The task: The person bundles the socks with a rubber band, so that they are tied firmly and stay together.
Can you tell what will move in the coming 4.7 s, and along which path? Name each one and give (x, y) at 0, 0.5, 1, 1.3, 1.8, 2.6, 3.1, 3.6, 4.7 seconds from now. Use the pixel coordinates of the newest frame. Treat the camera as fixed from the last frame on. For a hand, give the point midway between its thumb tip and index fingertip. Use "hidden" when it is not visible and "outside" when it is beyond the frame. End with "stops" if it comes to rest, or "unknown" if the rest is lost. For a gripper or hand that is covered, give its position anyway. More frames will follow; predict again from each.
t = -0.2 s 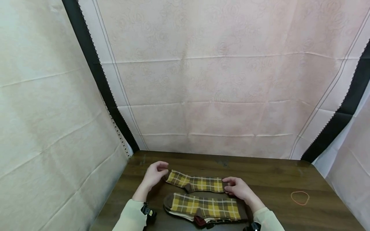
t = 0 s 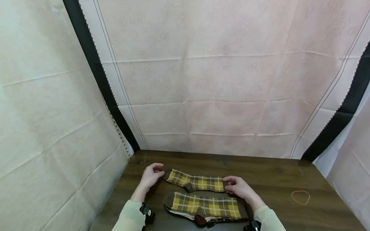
yellow and brown plaid sock: (196, 183) (196, 183) (196, 184) (196, 184) (196, 183) (200, 178) (202, 179) (204, 190) (206, 202)
left hand: (162, 169) (166, 172) (166, 173) (165, 174) (164, 173) (165, 167) (165, 168) (165, 176) (168, 188)
right hand: (223, 184) (222, 184) (223, 184) (222, 183) (222, 183) (228, 177) (236, 177) (238, 187) (242, 199)

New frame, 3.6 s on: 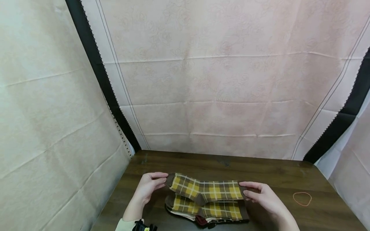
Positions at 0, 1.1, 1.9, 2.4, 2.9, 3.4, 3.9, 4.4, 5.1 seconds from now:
yellow and brown plaid sock: (205, 191) (207, 203) (206, 206) (206, 206) (207, 206) (207, 206) (214, 201) (204, 203) (201, 202)
stack of patterned socks: (206, 213) (206, 213) (206, 213) (206, 213) (207, 217) (207, 216) (212, 216) (202, 210) (199, 207)
left hand: (166, 177) (169, 188) (167, 193) (167, 195) (167, 197) (169, 191) (218, 200) (235, 213) (228, 206)
right hand: (240, 188) (243, 200) (242, 203) (243, 203) (242, 206) (240, 202) (239, 196) (239, 190) (246, 190)

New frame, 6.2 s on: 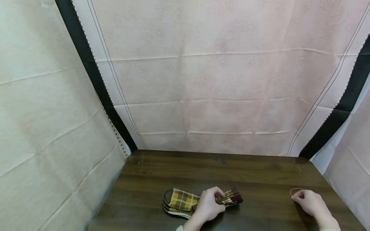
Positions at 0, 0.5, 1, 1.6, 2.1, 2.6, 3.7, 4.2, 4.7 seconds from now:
yellow and brown plaid sock: (196, 201) (196, 201) (196, 201) (196, 200) (196, 201) (196, 201) (184, 198) stops
stack of patterned socks: (194, 207) (194, 208) (194, 208) (194, 208) (194, 208) (194, 208) (205, 205) (207, 210) (208, 208)
orange rubber band: (297, 192) (285, 189) (267, 193) (256, 196) (236, 195) (231, 199) (221, 197) (222, 203) (221, 200)
left hand: (224, 203) (224, 203) (224, 203) (224, 203) (224, 205) (225, 208) (213, 184) (218, 192) (212, 189)
right hand: (293, 199) (285, 186) (270, 185) (250, 188) (232, 193) (228, 197) (225, 204) (220, 200) (226, 210)

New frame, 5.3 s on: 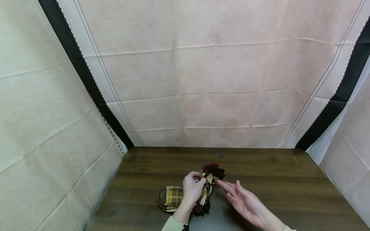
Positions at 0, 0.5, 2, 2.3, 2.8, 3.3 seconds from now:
yellow and brown plaid sock: (181, 194) (190, 194) (187, 191) (186, 192) (187, 192) (187, 182)
stack of patterned socks: (204, 199) (188, 201) (209, 204) (209, 203) (210, 201) (207, 191)
orange rubber band: (223, 189) (235, 193) (224, 191) (223, 193) (222, 193) (220, 186)
left hand: (203, 178) (218, 193) (216, 200) (216, 200) (214, 203) (208, 192)
right hand: (229, 181) (228, 180) (220, 191) (221, 195) (223, 187) (226, 179)

